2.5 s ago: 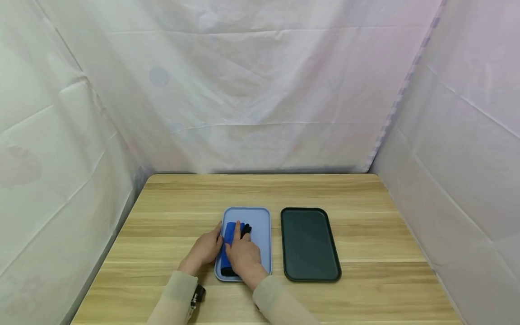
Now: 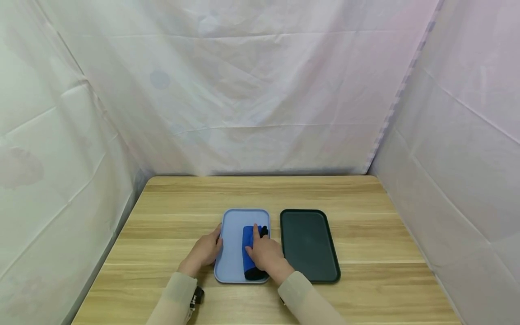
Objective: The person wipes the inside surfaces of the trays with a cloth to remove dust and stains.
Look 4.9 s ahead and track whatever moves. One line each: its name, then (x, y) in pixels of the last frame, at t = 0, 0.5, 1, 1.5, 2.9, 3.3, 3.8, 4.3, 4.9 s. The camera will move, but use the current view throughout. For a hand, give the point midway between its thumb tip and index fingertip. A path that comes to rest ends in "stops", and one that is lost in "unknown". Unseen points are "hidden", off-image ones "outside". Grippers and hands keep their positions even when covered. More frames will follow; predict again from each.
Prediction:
blue cloth with black trim: (255, 252) (256, 249) (256, 244) (255, 238) (253, 232) (248, 233) (243, 233) (239, 234) hidden
right hand: (250, 238) (249, 237) (250, 231) (250, 225) (248, 219) (244, 220) (239, 220) (235, 220) unknown

